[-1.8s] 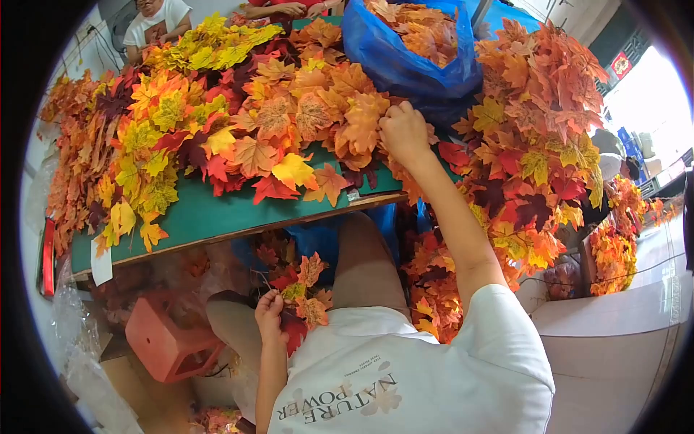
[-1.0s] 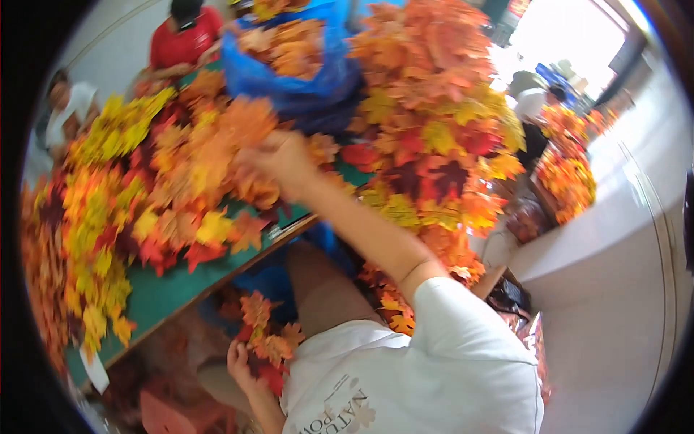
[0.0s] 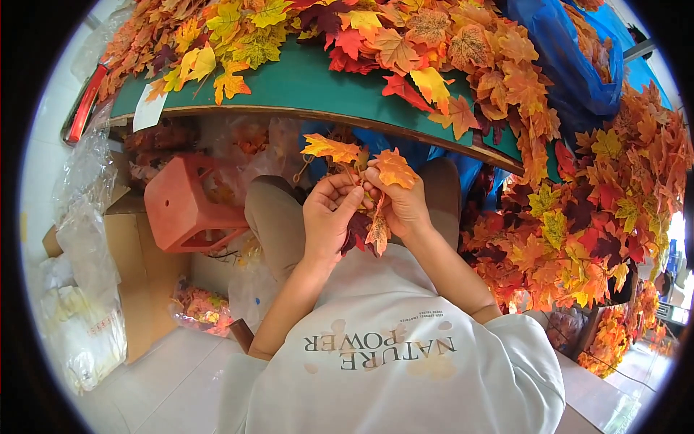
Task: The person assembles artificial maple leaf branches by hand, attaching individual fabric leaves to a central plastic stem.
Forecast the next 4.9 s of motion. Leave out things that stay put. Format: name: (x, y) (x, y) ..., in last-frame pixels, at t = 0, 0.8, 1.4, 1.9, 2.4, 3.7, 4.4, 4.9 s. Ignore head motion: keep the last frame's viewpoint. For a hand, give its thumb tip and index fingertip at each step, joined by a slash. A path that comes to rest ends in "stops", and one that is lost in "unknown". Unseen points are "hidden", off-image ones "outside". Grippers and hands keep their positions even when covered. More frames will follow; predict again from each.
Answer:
artificial maple leaf branch with brown stem: (360, 212) (360, 213) (360, 214) (360, 216) (360, 219) (349, 199) (335, 197) (342, 197)
orange maple leaf sprig: (363, 161) (363, 163) (367, 164) (368, 167) (366, 171) (334, 163) hidden hidden
left hand: (360, 189)/(357, 179) (361, 189)/(357, 179) (362, 190)/(357, 178) (360, 193)/(355, 176) (359, 194)/(354, 182) (358, 200)/(355, 191) (318, 173)/(315, 163) (321, 174)/(320, 163)
right hand: (373, 170)/(374, 161) (371, 172)/(373, 164) (369, 178)/(373, 166) (368, 184)/(370, 174) (364, 190)/(367, 180) (356, 184)/(351, 170) (399, 97)/(399, 85) (421, 41)/(418, 38)

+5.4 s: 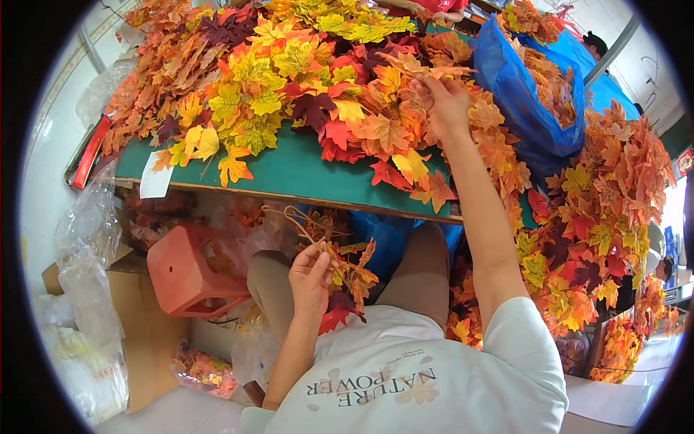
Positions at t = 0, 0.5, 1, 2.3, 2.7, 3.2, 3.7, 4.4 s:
artificial maple leaf branch with brown stem: (340, 273) (338, 281) (339, 283) (343, 282) (341, 279) (339, 282) (341, 295) (343, 288)
dark-veined peach leaf sprig: (428, 69) (335, 229) (337, 231) (355, 252) (346, 256) (355, 263) (360, 296) (359, 296)
yellow red-tipped leaf sprig: (411, 166) (411, 166) (411, 166) (389, 114) (432, 61) (388, 128) (322, 258) (345, 226)
left hand: (325, 253)/(324, 242) (333, 257)/(319, 241) (335, 258)/(320, 243) (316, 250)/(330, 255) (318, 251)/(324, 243) (332, 259)/(329, 244) (341, 259)/(339, 243) (346, 260)/(340, 253)
right hand: (427, 77)/(426, 76) (338, 241)/(340, 234) (339, 243)/(342, 236) (424, 117)/(420, 108) (455, 94)/(451, 84) (413, 129)/(411, 121) (332, 251)/(326, 238) (357, 238)/(350, 243)

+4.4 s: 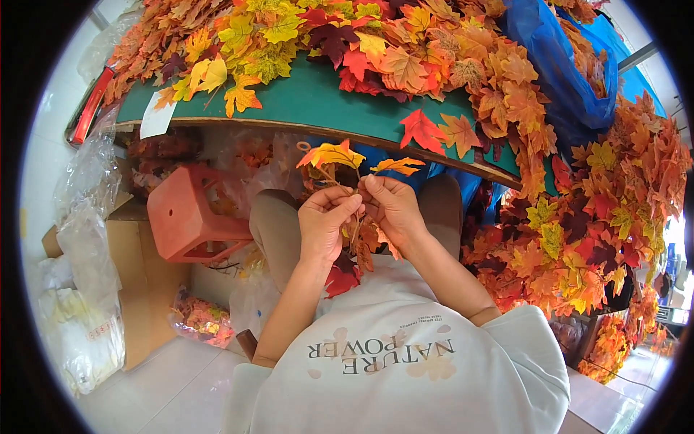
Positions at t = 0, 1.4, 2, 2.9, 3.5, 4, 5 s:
yellow red-tipped leaf sprig: (360, 162) (367, 166) (362, 185) (360, 195) (342, 210) (367, 201) (360, 219)
orange-brown maple leaf sprig: (460, 133) (460, 133) (460, 133) (460, 133) (460, 133) (506, 105) (373, 172)
left hand: (358, 199)/(352, 191) (356, 202)/(352, 189) (350, 206)/(344, 193) (350, 207)/(344, 190) (344, 203)/(338, 186) (351, 200)/(344, 187) (340, 202)/(345, 197)
right hand: (371, 176)/(364, 181) (365, 189)/(362, 190) (358, 206)/(359, 192) (359, 212)/(363, 200) (445, 153)/(437, 140) (511, 103)/(514, 95) (386, 175)/(378, 164)

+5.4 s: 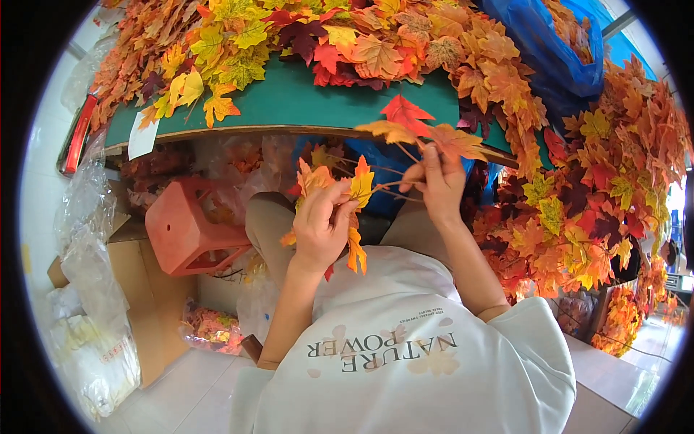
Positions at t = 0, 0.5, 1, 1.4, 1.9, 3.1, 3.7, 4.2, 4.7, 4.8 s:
artificial maple leaf branch with brown stem: (338, 206) (360, 221) (353, 225) (356, 226) (354, 225) (353, 225) (347, 221) (343, 202) (350, 198) (352, 201)
yellow red-tipped leaf sprig: (354, 206) (371, 240) (349, 236) (355, 237) (354, 236) (353, 235) (343, 237) (350, 221) (363, 208) (366, 224)
orange-brown maple leaf sprig: (423, 137) (329, 136) (355, 177) (355, 175) (355, 175) (359, 178) (360, 181) (345, 182) (342, 185) (348, 191)
left hand: (354, 200)/(350, 190) (371, 211)/(374, 205) (355, 191)/(350, 186) (354, 198)/(346, 190) (350, 198)/(345, 188) (354, 196)/(347, 188) (350, 201)/(348, 187) (350, 207)/(340, 198) (339, 201)/(334, 189) (338, 204)/(340, 190)
right hand: (431, 147)/(418, 142) (343, 144)/(347, 133) (355, 192)/(355, 188) (366, 184)/(360, 188) (364, 184)/(361, 189) (358, 190)/(362, 171) (367, 197)/(359, 184) (382, 173)/(378, 170) stops

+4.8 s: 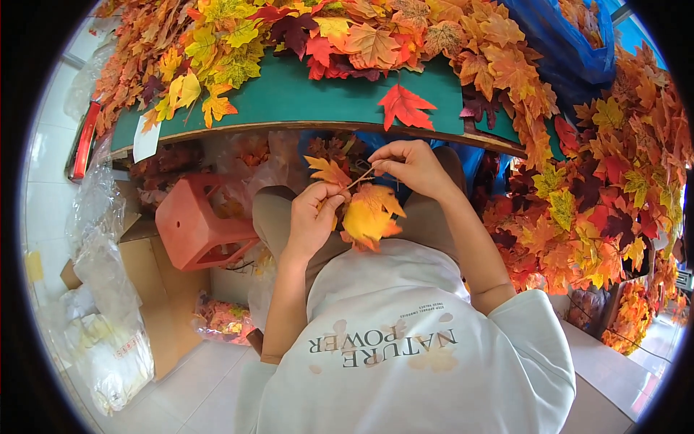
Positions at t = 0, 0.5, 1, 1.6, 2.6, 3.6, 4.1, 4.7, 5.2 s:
artificial maple leaf branch with brown stem: (352, 195) (347, 177) (349, 191) (314, 183) (304, 179) (312, 194) (323, 195) (334, 199) (325, 197)
yellow red-tipped leaf sprig: (367, 219) (361, 194) (358, 217) (344, 216) (338, 207) (333, 228) (344, 227) (353, 234) (349, 240)
orange-brown maple leaf sprig: (349, 184) (331, 160) (330, 170) (328, 181) (324, 168) (324, 199) (339, 203) hidden hidden
red and maroon leaf sprig: (406, 106) (406, 106) (406, 106) (406, 106) (406, 106) (406, 106) (397, 108) (344, 123) (322, 153)
left hand: (338, 199)/(340, 185) (338, 186)/(343, 169) (343, 177)/(348, 166) (277, 165)/(278, 160) (252, 174)/(257, 170) (288, 182)/(285, 175) (306, 184)/(304, 177) (326, 187)/(322, 174) (326, 189)/(317, 175)
right hand: (379, 163)/(374, 161) (381, 165)/(371, 146) (379, 152)/(376, 128) (366, 192)/(353, 183) (360, 171)/(352, 166) (483, 79)/(480, 69) (399, 72)/(405, 68) (359, 142)/(355, 142) (343, 168)/(335, 165)

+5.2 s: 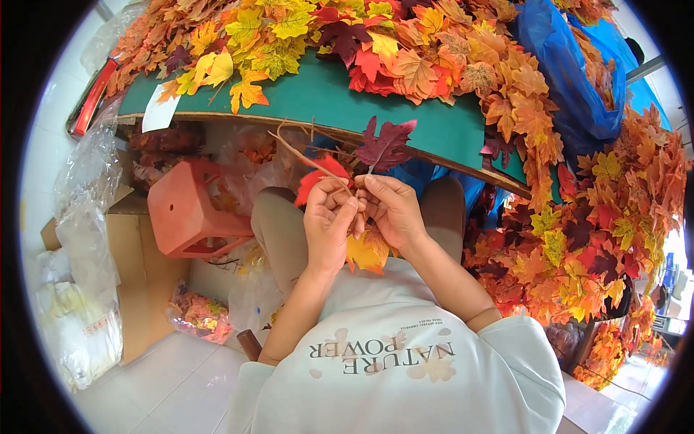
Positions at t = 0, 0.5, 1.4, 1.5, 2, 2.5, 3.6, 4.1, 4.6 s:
artificial maple leaf branch with brown stem: (349, 206) (350, 206) (361, 204) (362, 207) (367, 209) (356, 214) stops
yellow red-tipped leaf sprig: (367, 252) (366, 252) (367, 252) (367, 253) (371, 243) (389, 238) hidden hidden hidden
orange-brown maple leaf sprig: hidden hidden hidden hidden hidden hidden (379, 237) (380, 241) (369, 252)
red and maroon leaf sprig: (354, 163) (351, 162) (370, 170) (371, 173) (359, 179) (336, 177) (346, 180) (363, 185) (371, 198)
dark-veined peach leaf sprig: hidden hidden hidden hidden (481, 76) (481, 76) (464, 70) (465, 4) (393, 165)
left hand: (354, 199)/(345, 183) (355, 199)/(346, 183) (361, 199)/(357, 185) (359, 199)/(355, 186) (367, 210)/(370, 201) (352, 208)/(360, 205) (346, 201)/(351, 195) (352, 200)/(352, 192) (352, 200)/(351, 192)
right hand: (370, 181)/(362, 177) (368, 183)/(364, 174) (374, 196)/(369, 188) (369, 198)/(362, 192) (369, 202)/(366, 193) (372, 198)/(361, 195) (435, 63)/(431, 55) (473, 33)/(474, 23) (387, 189)/(384, 178)

